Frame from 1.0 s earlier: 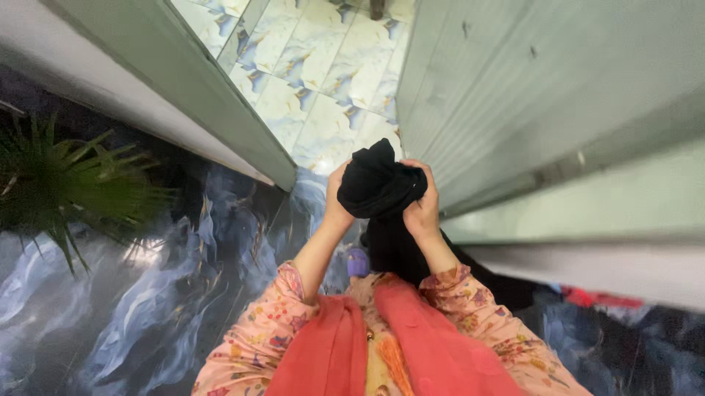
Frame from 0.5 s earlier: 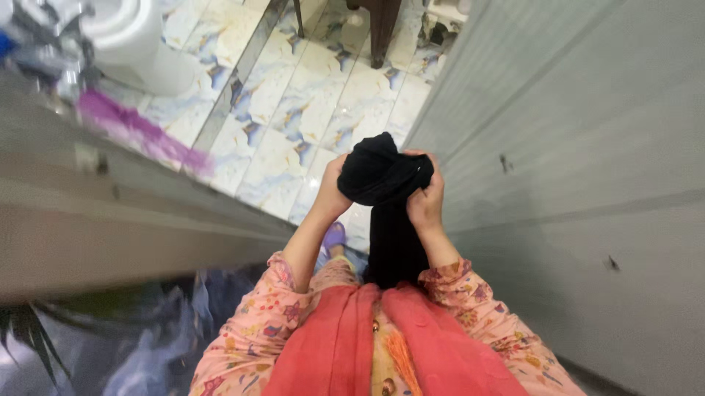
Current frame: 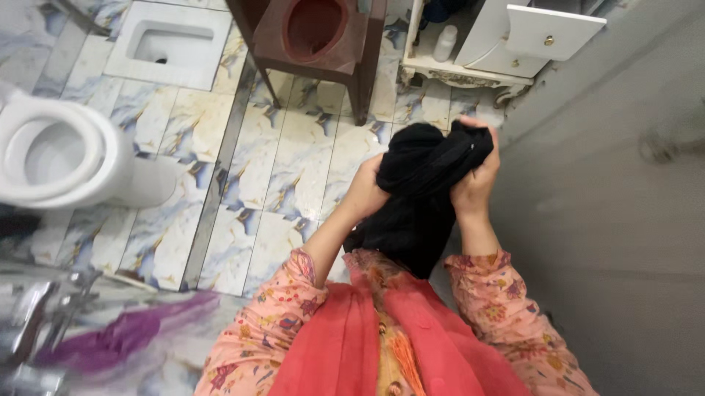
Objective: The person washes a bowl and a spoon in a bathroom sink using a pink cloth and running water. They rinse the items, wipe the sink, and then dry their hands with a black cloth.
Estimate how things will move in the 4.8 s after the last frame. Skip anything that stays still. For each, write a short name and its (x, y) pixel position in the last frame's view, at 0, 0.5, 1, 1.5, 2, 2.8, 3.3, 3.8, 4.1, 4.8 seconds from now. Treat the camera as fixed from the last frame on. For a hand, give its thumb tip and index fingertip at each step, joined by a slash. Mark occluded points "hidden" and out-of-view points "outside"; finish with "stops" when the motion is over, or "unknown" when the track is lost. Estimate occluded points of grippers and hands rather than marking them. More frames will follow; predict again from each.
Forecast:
black cloth: (419, 187) (444, 29) outside outside outside outside outside outside outside outside
left hand: (402, 174)/(406, 160) (427, 38)/(433, 14) outside outside outside outside outside outside outside outside
right hand: (456, 142)/(462, 125) outside outside outside outside outside outside outside outside outside

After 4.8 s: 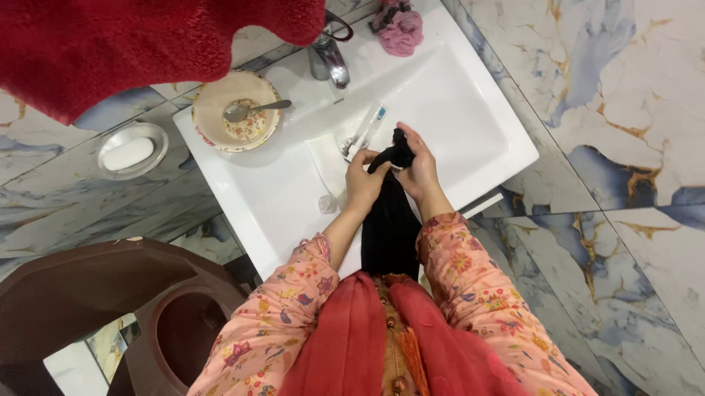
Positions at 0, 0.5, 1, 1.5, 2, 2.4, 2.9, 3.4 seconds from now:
black cloth: (390, 215) (394, 226) (393, 234) (389, 237) (400, 234) (449, 256) (452, 249) (412, 250)
left hand: (388, 163)/(379, 158) (401, 178)/(399, 166) (402, 182)/(392, 174) (392, 176)/(387, 170) (421, 192)/(414, 176) (451, 226)/(449, 214) (425, 249)/(426, 233) (407, 258)/(407, 255)
right hand: (410, 134)/(399, 123) (411, 159)/(415, 145) (417, 150)/(408, 155) (426, 145)/(413, 165) (440, 154)/(423, 163) (518, 235)/(512, 223) (497, 218)/(502, 208) (429, 243)/(427, 232)

